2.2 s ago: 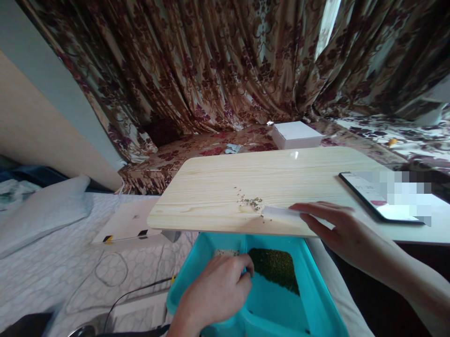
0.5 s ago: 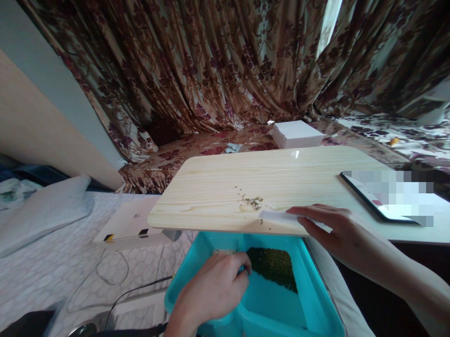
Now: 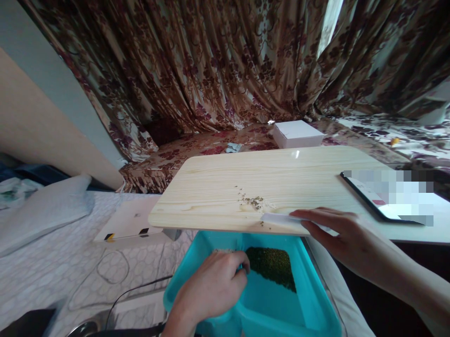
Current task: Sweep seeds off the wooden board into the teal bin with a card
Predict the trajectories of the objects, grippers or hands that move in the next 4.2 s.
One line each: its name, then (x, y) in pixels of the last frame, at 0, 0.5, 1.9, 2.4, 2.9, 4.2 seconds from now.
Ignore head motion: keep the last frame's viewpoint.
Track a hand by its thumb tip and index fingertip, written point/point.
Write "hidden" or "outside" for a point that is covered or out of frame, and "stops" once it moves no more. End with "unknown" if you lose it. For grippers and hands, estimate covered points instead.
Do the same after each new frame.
white card: (284, 222) (287, 229) (282, 209) (278, 209) (284, 218) (274, 216)
right hand: (304, 221)/(288, 216) (310, 228)/(293, 222) (298, 207)/(283, 202) (295, 207)/(280, 201) (302, 216)/(285, 209) (296, 215)/(278, 211)

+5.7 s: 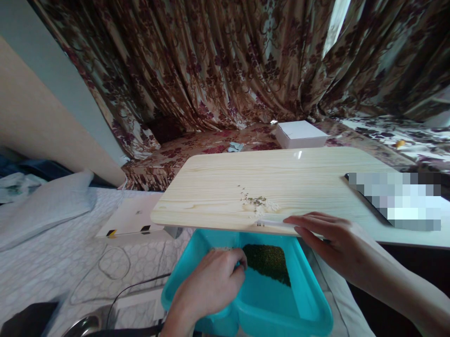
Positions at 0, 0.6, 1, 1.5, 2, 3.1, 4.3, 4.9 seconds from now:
white card: (278, 225) (296, 199) (286, 218) (284, 221) (275, 223) (283, 215) (282, 209) (286, 218)
teal divided plastic bin: (246, 284) (287, 288) (297, 292) (301, 293) (298, 291) (286, 289) (257, 286) (254, 285)
left hand: (239, 266)/(248, 271) (282, 275)/(282, 278) (298, 285)/(295, 285) (301, 289)/(298, 291) (297, 287)/(294, 290) (279, 280)/(282, 285) (248, 268)/(257, 276) (244, 268)/(253, 274)
right hand: (298, 227)/(281, 224) (317, 203)/(300, 196) (311, 224)/(289, 218) (310, 229)/(287, 224) (299, 228)/(280, 227) (305, 220)/(285, 215) (301, 211)/(285, 206) (306, 219)/(289, 214)

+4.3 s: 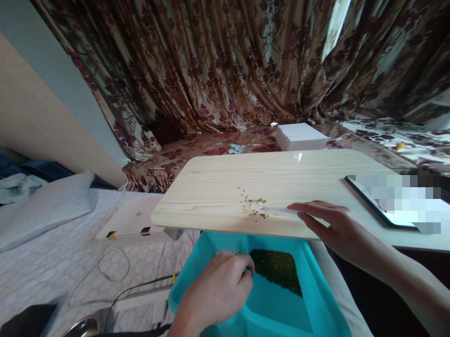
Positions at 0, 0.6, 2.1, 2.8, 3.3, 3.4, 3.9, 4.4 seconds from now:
white card: (281, 211) (285, 220) (284, 227) (279, 236) (285, 220) (285, 221) (278, 221) (273, 221)
teal divided plastic bin: (257, 288) (254, 288) (251, 288) (247, 286) (247, 287) (247, 287) (245, 286) (242, 284)
left hand: (247, 270)/(256, 278) (244, 270)/(253, 277) (241, 269)/(251, 276) (239, 268)/(247, 275) (239, 269)/(249, 277) (239, 269)/(248, 277) (238, 268)/(246, 276) (235, 266)/(243, 273)
right hand: (301, 213)/(285, 208) (305, 221)/(288, 216) (306, 228)/(290, 223) (302, 234)/(284, 228) (305, 219)/(290, 213) (305, 219)/(290, 213) (298, 219)/(282, 213) (291, 217)/(275, 214)

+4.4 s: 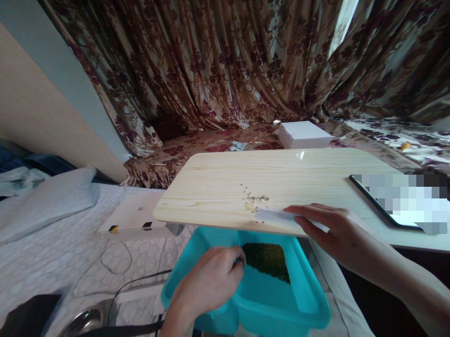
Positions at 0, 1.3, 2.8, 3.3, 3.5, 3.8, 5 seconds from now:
white card: (278, 218) (291, 221) (286, 220) (287, 223) (285, 221) (284, 222) (281, 229)
right hand: (296, 215)/(280, 211) (316, 223)/(298, 217) (307, 220)/(290, 216) (309, 225)/(291, 219) (309, 224)/(290, 219) (306, 224)/(287, 220) (307, 236)/(285, 228)

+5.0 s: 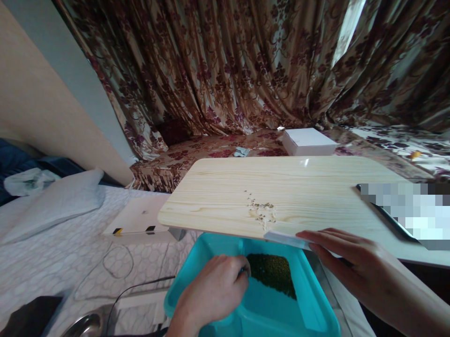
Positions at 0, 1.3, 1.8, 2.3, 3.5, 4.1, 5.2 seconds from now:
white card: (287, 239) (290, 220) (289, 221) (293, 228) (293, 229) (292, 231) (293, 233)
right hand: (314, 247)/(291, 238) (310, 221)/(293, 214) (308, 222)/(291, 215) (315, 228)/(297, 222) (316, 228)/(298, 221) (313, 230)/(296, 222) (317, 233)/(299, 228)

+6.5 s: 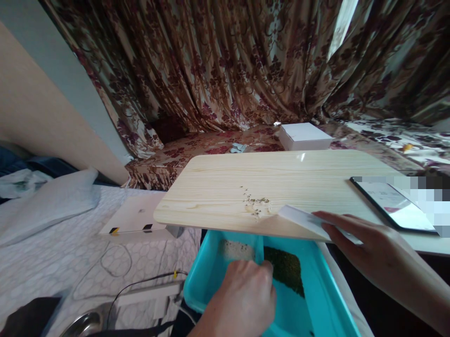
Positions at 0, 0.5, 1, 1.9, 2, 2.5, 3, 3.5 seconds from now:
white card: (304, 220) (270, 241) (281, 217) (292, 208) (290, 206) (279, 212) stops
teal divided plastic bin: (268, 287) (290, 292) (283, 289) (262, 288) (253, 286) (238, 282) (241, 283) (243, 285)
left hand: (263, 278)/(266, 284) (287, 296)/(289, 298) (282, 289)/(282, 295) (257, 279)/(264, 287) (249, 276)/(258, 284) (234, 270)/(244, 275) stops
right hand: (325, 223)/(309, 217) (294, 249)/(270, 242) (301, 224)/(283, 217) (313, 213)/(296, 207) (311, 208)/(295, 204) (299, 211)/(283, 208) (301, 215)/(283, 212) (301, 216)/(285, 210)

